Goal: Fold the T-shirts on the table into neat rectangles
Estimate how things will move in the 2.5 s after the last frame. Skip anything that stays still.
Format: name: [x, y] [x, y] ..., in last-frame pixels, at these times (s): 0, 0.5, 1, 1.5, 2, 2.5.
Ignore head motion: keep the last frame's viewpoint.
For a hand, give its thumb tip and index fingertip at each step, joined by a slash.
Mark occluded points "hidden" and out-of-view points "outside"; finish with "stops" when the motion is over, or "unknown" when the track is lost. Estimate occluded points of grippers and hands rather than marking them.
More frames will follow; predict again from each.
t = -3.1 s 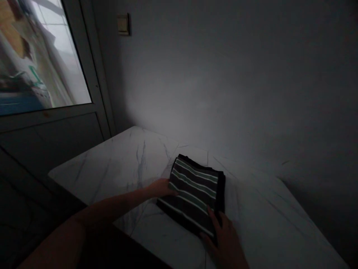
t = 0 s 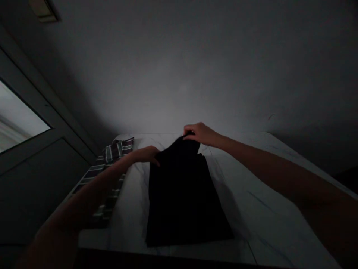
black T-shirt: [179, 176] [90, 118] [96, 206] [94, 190] [94, 190] hidden
black T-shirt: hidden [186, 209] [184, 202] [184, 199] [94, 105] hidden
right hand: [182, 139]/[183, 138] [86, 153]/[77, 148] [177, 174]/[172, 172] [187, 157]/[186, 155] [126, 116]/[117, 104] [158, 192]/[154, 190]

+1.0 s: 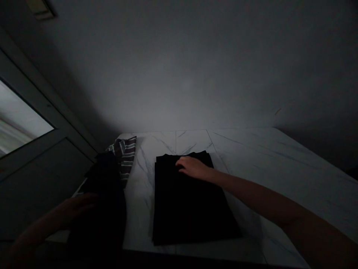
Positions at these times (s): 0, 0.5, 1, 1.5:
black T-shirt: [102, 205] [99, 189] [99, 189] hidden
black T-shirt: [190, 200] [190, 197] [93, 101] hidden
left hand: [99, 196]/[99, 195] [169, 173]/[174, 164] unknown
right hand: [181, 172]/[176, 170] [191, 154]/[190, 152] [128, 113]/[117, 101] [163, 190]/[158, 188]

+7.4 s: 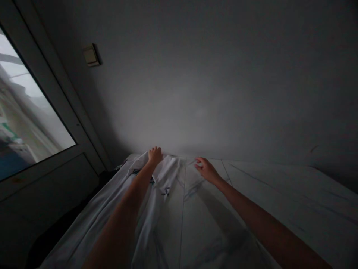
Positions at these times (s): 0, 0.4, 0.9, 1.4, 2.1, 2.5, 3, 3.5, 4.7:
white lettered T-shirt: [120, 213] [139, 204] [133, 200] [184, 261] [196, 256] hidden hidden [221, 189] [216, 184]
left hand: [163, 155]/[161, 152] [144, 156]/[145, 156] [118, 135]/[118, 135] unknown
right hand: [195, 165]/[194, 160] [176, 163]/[173, 161] [194, 153]/[194, 157] [318, 238]/[317, 234] [283, 224]/[286, 224] outside [340, 90]/[333, 92] [242, 174]/[239, 175] [244, 184]/[248, 178]

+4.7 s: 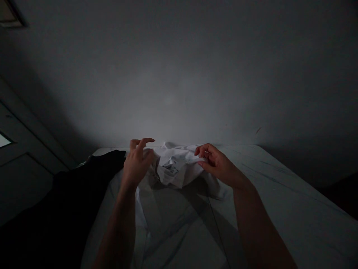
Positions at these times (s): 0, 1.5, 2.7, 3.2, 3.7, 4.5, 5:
white lettered T-shirt: [176, 168] [178, 166] [178, 123] [177, 141] [186, 236] [179, 201] [179, 200]
left hand: [155, 152]/[158, 143] [166, 160]/[165, 153] [105, 47]/[112, 53] [116, 107]/[116, 120] [79, 57]/[82, 75] [153, 149]/[151, 150] [161, 149]/[161, 147]
right hand: [197, 164]/[199, 159] [208, 149]/[203, 150] [255, 30]/[243, 40] [258, 124]/[270, 136] [334, 36]/[310, 65] [203, 148]/[203, 150] [197, 148]/[198, 147]

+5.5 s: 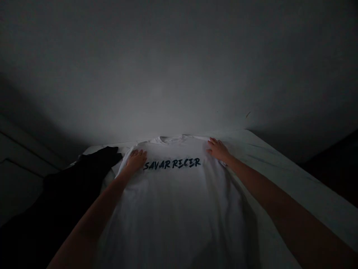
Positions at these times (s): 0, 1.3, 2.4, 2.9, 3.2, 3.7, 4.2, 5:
white lettered T-shirt: [176, 202] [179, 219] [178, 210] [173, 208] [176, 205] [175, 191] [175, 188] [177, 198]
left hand: [145, 158]/[148, 153] [102, 252]/[101, 242] [130, 213]/[128, 194] [153, 176]/[153, 166] [157, 165]/[153, 157] [158, 148]/[157, 142] [162, 145]/[160, 139] [174, 156]/[173, 148]
right hand: [208, 148]/[206, 142] [272, 236]/[270, 232] [224, 197]/[222, 180] [183, 173]/[180, 164] [192, 159]/[195, 152] [192, 145]/[191, 140] [181, 143]/[183, 137] [176, 155]/[176, 149]

